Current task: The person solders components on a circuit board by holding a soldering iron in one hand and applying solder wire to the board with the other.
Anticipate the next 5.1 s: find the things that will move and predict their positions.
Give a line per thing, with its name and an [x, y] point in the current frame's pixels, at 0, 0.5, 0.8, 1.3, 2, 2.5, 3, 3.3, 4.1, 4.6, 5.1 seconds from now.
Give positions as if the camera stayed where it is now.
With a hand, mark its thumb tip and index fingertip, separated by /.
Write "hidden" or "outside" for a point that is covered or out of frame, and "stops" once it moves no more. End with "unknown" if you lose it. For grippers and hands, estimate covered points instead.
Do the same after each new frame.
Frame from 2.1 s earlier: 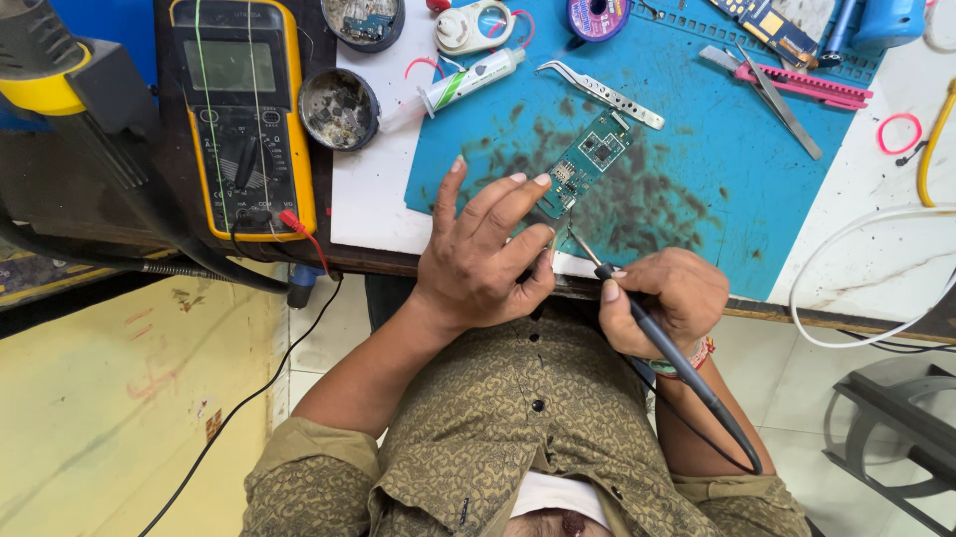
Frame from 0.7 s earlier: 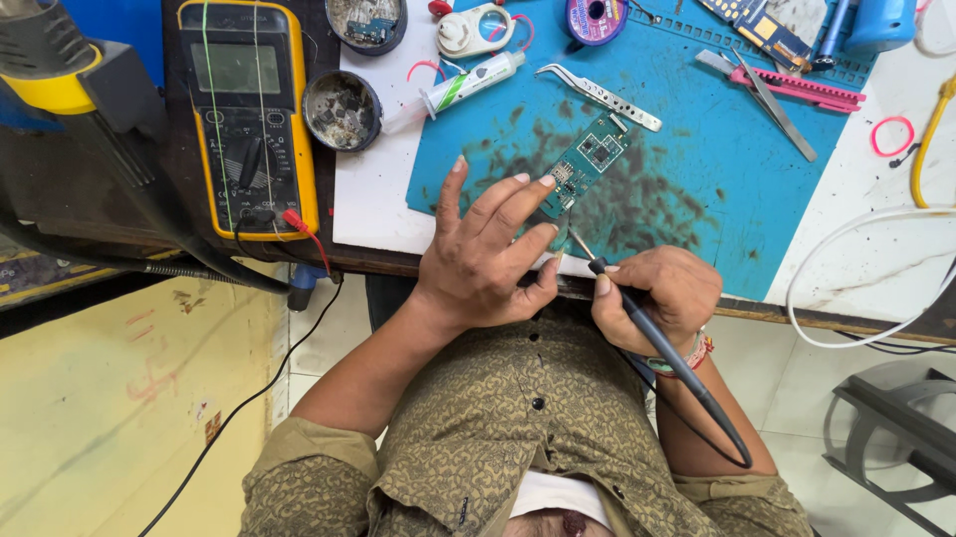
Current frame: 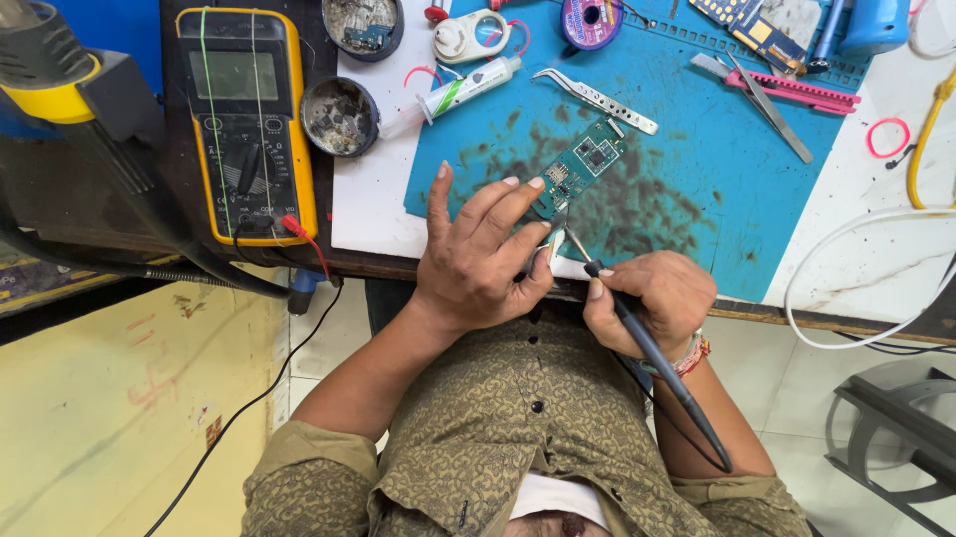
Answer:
grey soldering iron: [642, 337] [648, 299] [614, 250] [640, 259] [624, 270] [634, 275] [751, 224] [775, 189] [642, 167] [647, 165] [655, 283]
curved silver tweezers: [597, 98] [597, 98] [597, 98] [597, 98] [597, 98] [597, 98] [597, 98] [597, 98] [605, 97] [625, 104] [608, 232]
straight steel tweezers: [772, 112] [772, 112] [772, 112] [772, 112] [772, 112] [772, 112] [767, 107] [748, 111] [779, 140] stops
pink utility knife: [790, 90] [790, 90] [790, 90] [790, 90] [790, 90] [790, 90] [790, 90] [808, 78] [790, 81] stops
left hand: [548, 248]/[538, 229] [539, 240]/[537, 219] [539, 237]/[535, 216] [549, 252]/[548, 224] [552, 257]/[554, 232] [552, 254]/[553, 229] [552, 248]/[554, 219] [552, 246]/[555, 219] [539, 237]/[548, 209] [549, 241]/[552, 212] [573, 249]/[603, 212]
right hand: [598, 274]/[614, 282] [606, 248]/[623, 231] [564, 222]/[603, 194] [613, 217]/[631, 198] [607, 238]/[607, 219] [615, 234]/[617, 214] [751, 180]/[765, 156] [781, 167]/[783, 153] [641, 134]/[637, 116] [639, 123]/[640, 118] [614, 250]/[634, 249]

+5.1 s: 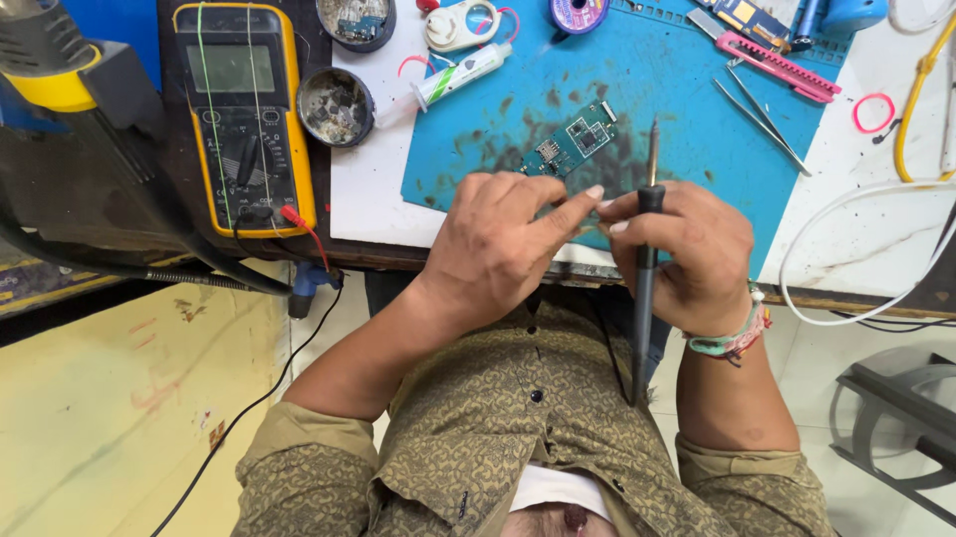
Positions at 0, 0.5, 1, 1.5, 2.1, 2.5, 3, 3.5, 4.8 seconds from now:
grey soldering iron: [647, 261] [642, 229] [655, 235] [641, 227] [652, 228] [651, 226] [648, 227] [646, 227] [612, 281]
curved silver tweezers: [600, 213] [528, 174] [544, 170] [542, 171] [551, 163] [552, 168] [549, 172] [556, 179] [498, 184]
left hand: [565, 231]/[594, 193] [559, 195]/[557, 172] [569, 191]/[565, 170] [566, 186]/[562, 167] [570, 180]/[569, 164] [574, 185]/[568, 169] [572, 186]/[565, 171] [574, 189]/[569, 168] [520, 184]/[509, 166]
right hand: [606, 231]/[625, 226] [585, 205]/[646, 177] [630, 196]/[652, 178] [595, 196]/[640, 169] [621, 191]/[646, 167] [617, 194]/[648, 167] [619, 193]/[644, 166] [617, 195]/[642, 165] [584, 236]/[596, 218]

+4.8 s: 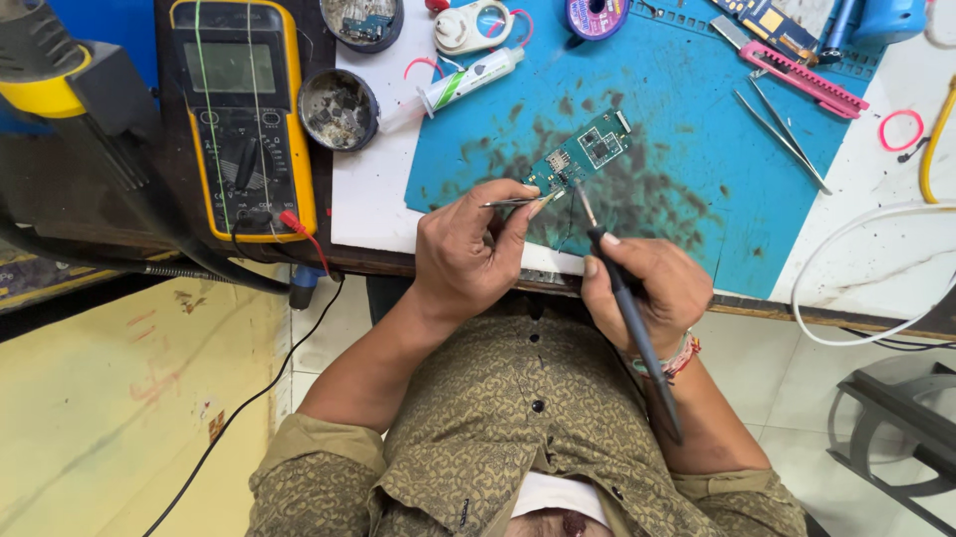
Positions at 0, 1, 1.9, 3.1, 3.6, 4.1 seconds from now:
grey soldering iron: [626, 303] [620, 302] [615, 310] [612, 265] [602, 260] [599, 262]
curved silver tweezers: [511, 201] [510, 201] [509, 200] [479, 192] [464, 190] [469, 191]
left hand: [535, 203]/[524, 186] [532, 201]/[522, 185] [532, 200]/[521, 183] [509, 191]/[492, 172] [497, 193]/[476, 175] [501, 194]/[481, 175]
right hand: [597, 255]/[611, 238] [582, 256]/[595, 248] [576, 257]/[590, 251] [579, 225]/[596, 214] [561, 211]/[580, 198] [560, 212]/[578, 199]

